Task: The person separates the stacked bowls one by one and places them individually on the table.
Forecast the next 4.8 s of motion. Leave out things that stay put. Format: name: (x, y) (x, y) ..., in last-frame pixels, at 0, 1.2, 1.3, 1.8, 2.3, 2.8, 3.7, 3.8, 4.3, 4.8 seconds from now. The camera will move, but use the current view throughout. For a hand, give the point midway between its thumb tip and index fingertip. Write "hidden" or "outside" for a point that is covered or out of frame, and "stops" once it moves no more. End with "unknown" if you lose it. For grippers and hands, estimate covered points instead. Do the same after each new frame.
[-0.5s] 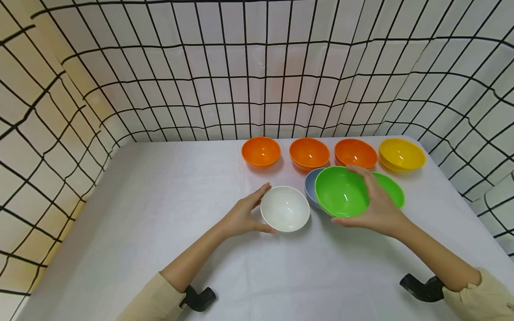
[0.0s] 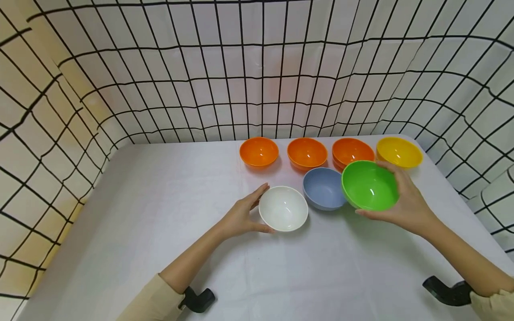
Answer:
green plastic bowl: (370, 186) (436, 183) (435, 184) (428, 186) (425, 188) (425, 189) (429, 192) stops
right hand: (371, 186) (440, 182) (440, 182) (435, 186) (430, 188) (430, 188) (438, 178) (432, 179) (393, 181) (372, 185)

